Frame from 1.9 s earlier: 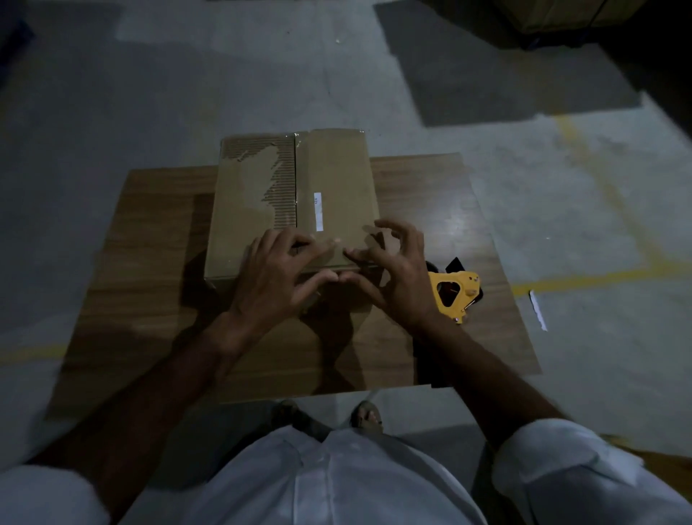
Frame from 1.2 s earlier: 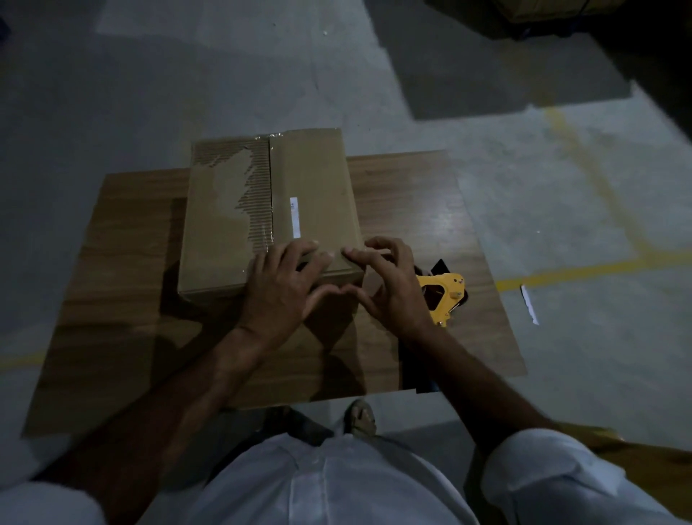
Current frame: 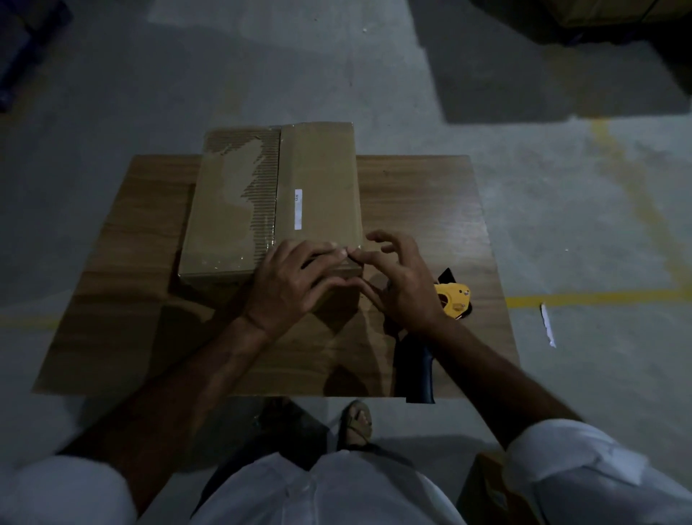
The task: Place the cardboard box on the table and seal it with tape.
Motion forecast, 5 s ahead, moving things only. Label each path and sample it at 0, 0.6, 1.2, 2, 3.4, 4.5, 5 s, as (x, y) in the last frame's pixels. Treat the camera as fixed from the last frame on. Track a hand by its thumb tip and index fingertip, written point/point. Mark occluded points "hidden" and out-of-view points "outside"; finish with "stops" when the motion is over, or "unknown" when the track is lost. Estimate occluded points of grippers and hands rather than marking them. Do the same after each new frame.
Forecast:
brown cardboard box: (275, 206) (275, 206) (275, 206) (275, 206) (275, 206) (275, 206) (273, 191)
left hand: (340, 275)/(337, 248) (325, 279)/(321, 253) (273, 273)/(270, 249) (229, 276)/(233, 239) (161, 255)/(183, 225) (187, 267)/(189, 233) (255, 268)/(254, 224)
right hand: (354, 280)/(357, 249) (345, 284)/(353, 247) (297, 266)/(314, 246) (261, 273)/(269, 249) (187, 266)/(202, 244) (221, 268)/(233, 238) (276, 269)/(310, 219)

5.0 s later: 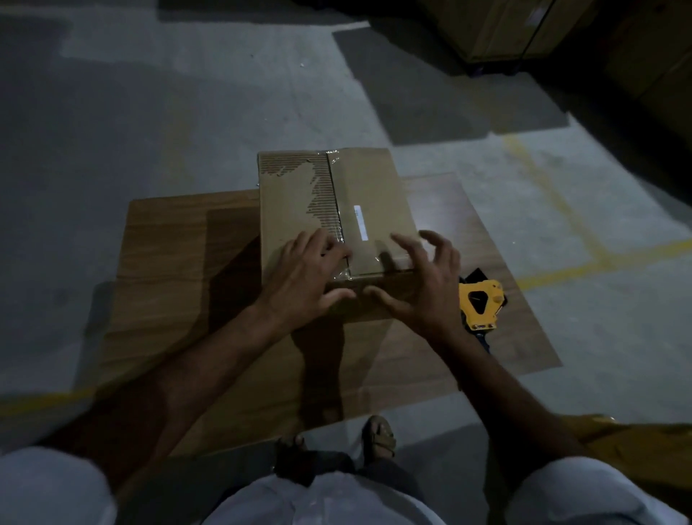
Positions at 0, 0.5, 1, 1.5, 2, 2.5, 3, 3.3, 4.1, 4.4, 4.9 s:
left hand: (354, 292)/(347, 251) (348, 305)/(350, 275) (294, 287)/(327, 266) (345, 305)/(340, 276) (332, 310)/(338, 274) (357, 312)/(356, 280) (374, 294)/(373, 271) (372, 298)/(375, 270) (392, 294)/(379, 274) (378, 300)/(375, 269) (337, 284)/(335, 253)
right hand: (370, 290)/(394, 241) (355, 320)/(367, 277) (359, 299)/(359, 280) (357, 291)/(356, 274) (352, 289)/(357, 278) (377, 307)/(372, 278) (379, 295)/(381, 258) (376, 306)/(381, 256) (393, 282)/(388, 271) (389, 299)/(388, 269) (359, 285)/(375, 274)

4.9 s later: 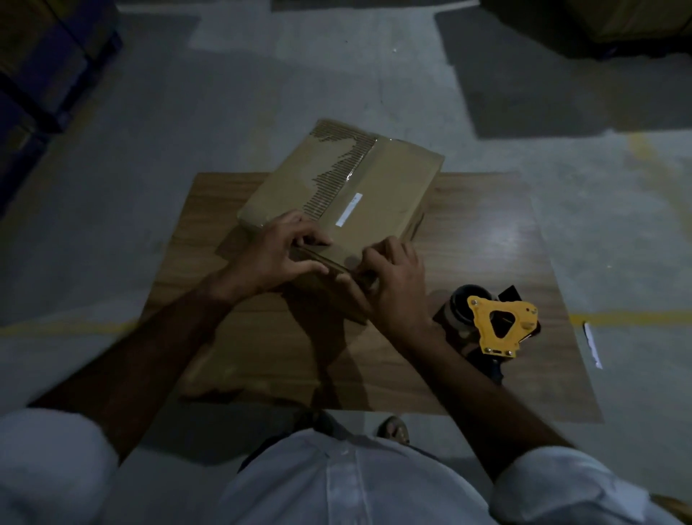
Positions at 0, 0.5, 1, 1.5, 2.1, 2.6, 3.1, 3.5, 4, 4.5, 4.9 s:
brown cardboard box: (344, 203) (336, 199) (337, 203) (335, 201) (311, 222) (321, 233) (324, 225) (328, 254) (331, 248) (332, 258) (337, 252)
yellow and black tape dispenser: (498, 327) (498, 327) (498, 327) (498, 327) (498, 327) (498, 327) (498, 327) (498, 327) (498, 327) (495, 327) (498, 259)
left hand: (325, 273)/(328, 241) (275, 249)/(270, 214) (259, 270)/(276, 250) (273, 248)/(297, 213) (299, 263)/(322, 237) (288, 296)/(340, 238) (367, 259)/(369, 217) (388, 274)/(399, 225) (451, 273)/(464, 240) (511, 311)/(495, 282) (435, 200)/(411, 185)
right hand: (344, 277)/(365, 269) (307, 263)/(320, 249) (308, 273)/(302, 255) (268, 286)/(311, 254) (320, 244)/(360, 229) (372, 225)/(386, 205) (387, 238)/(404, 225) (407, 221)/(404, 205) (460, 263)/(474, 248) (472, 361)/(496, 365) (480, 295)/(485, 299)

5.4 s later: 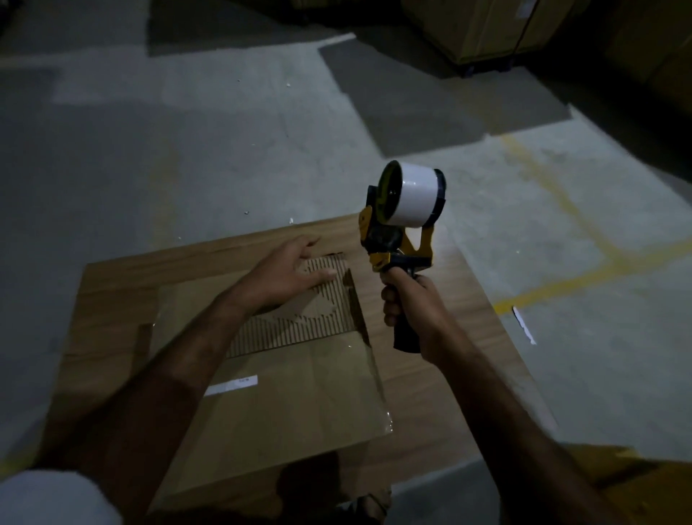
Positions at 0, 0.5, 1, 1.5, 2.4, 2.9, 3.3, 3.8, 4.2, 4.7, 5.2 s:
brown cardboard box: (265, 363) (263, 367) (262, 369) (258, 372) (254, 368) (239, 344) (233, 352) (222, 359) (229, 348) (238, 348) (240, 348)
yellow and black tape dispenser: (402, 233) (364, 225) (366, 235) (370, 257) (393, 320) (364, 280) (384, 329) (389, 348) (407, 400) (399, 413) (406, 405)
left hand: (337, 273)/(319, 238) (325, 260)/(326, 223) (327, 266)/(339, 256) (326, 269)/(340, 264) (341, 261)/(333, 272) (316, 281)/(333, 257) (327, 309)/(330, 251) (333, 403)/(340, 303) (338, 378)/(352, 312) (340, 371)/(361, 334) (341, 374)/(353, 316)
right hand: (381, 276)/(386, 284) (350, 267)/(352, 280) (348, 279)/(352, 293) (355, 308)/(356, 325) (367, 397)/(360, 397) (352, 348)/(348, 355) (364, 400)/(358, 408) (367, 417)/(368, 440) (382, 481)/(394, 508) (381, 490)/(387, 523) (389, 483)/(403, 513)

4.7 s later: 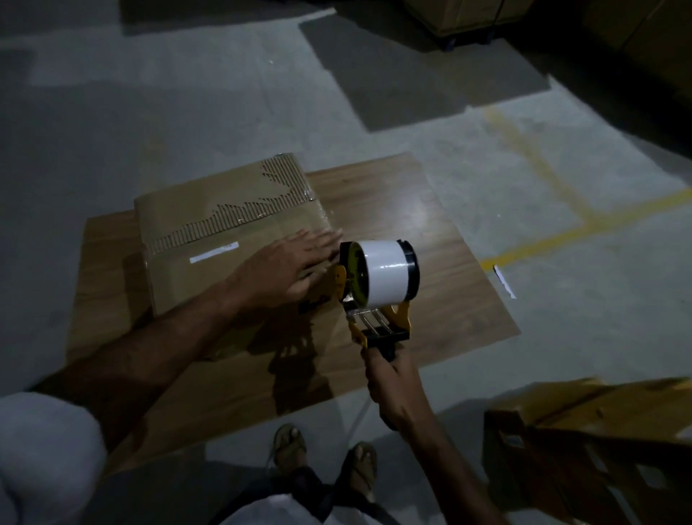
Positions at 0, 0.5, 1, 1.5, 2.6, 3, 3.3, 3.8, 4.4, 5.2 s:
yellow and black tape dispenser: (376, 298) (382, 292) (388, 328) (436, 284) (431, 279) stops
left hand: (326, 265)/(342, 237) (326, 268)/(335, 223) (325, 266)/(335, 223) (307, 287)/(327, 237) (304, 311)/(304, 267) (307, 293)/(302, 269) (290, 313)/(302, 269) (312, 306)/(302, 273) (322, 297)/(300, 276) (292, 294)/(305, 266)
right hand: (361, 347)/(366, 369) (368, 347)/(379, 359) (378, 376)/(383, 386) (426, 326)/(436, 322) (315, 307)/(321, 266) (317, 291)/(320, 269) (314, 308)/(321, 272) (322, 305)/(320, 274) (323, 293)/(316, 269) (305, 288)/(319, 274)

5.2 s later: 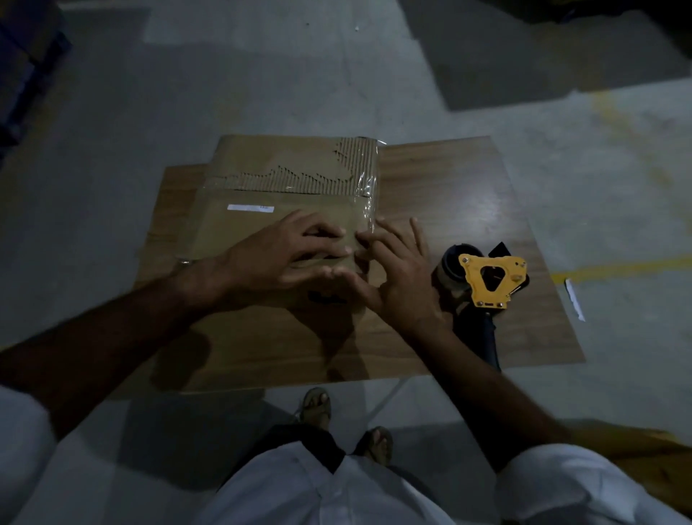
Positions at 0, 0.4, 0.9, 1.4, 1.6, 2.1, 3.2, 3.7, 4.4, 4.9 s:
brown cardboard box: (285, 210) (285, 210) (285, 210) (285, 210) (285, 210) (283, 210) (296, 191) (295, 191) (290, 192) (290, 192)
left hand: (334, 268)/(352, 242) (348, 277)/(342, 251) (344, 281)/(344, 250) (347, 284)/(340, 253) (335, 288)/(340, 247) (341, 288)/(351, 224) (244, 273)/(239, 239) (258, 260)/(250, 247) (282, 261)/(276, 242) (305, 254)/(296, 237)
right hand: (347, 264)/(366, 253) (351, 272)/(366, 252) (357, 274)/(368, 253) (366, 281)/(365, 250) (359, 282)/(365, 248) (349, 279)/(357, 230) (260, 266)/(267, 234) (273, 249)/(281, 241) (298, 250)/(311, 247) (318, 254)/(334, 236)

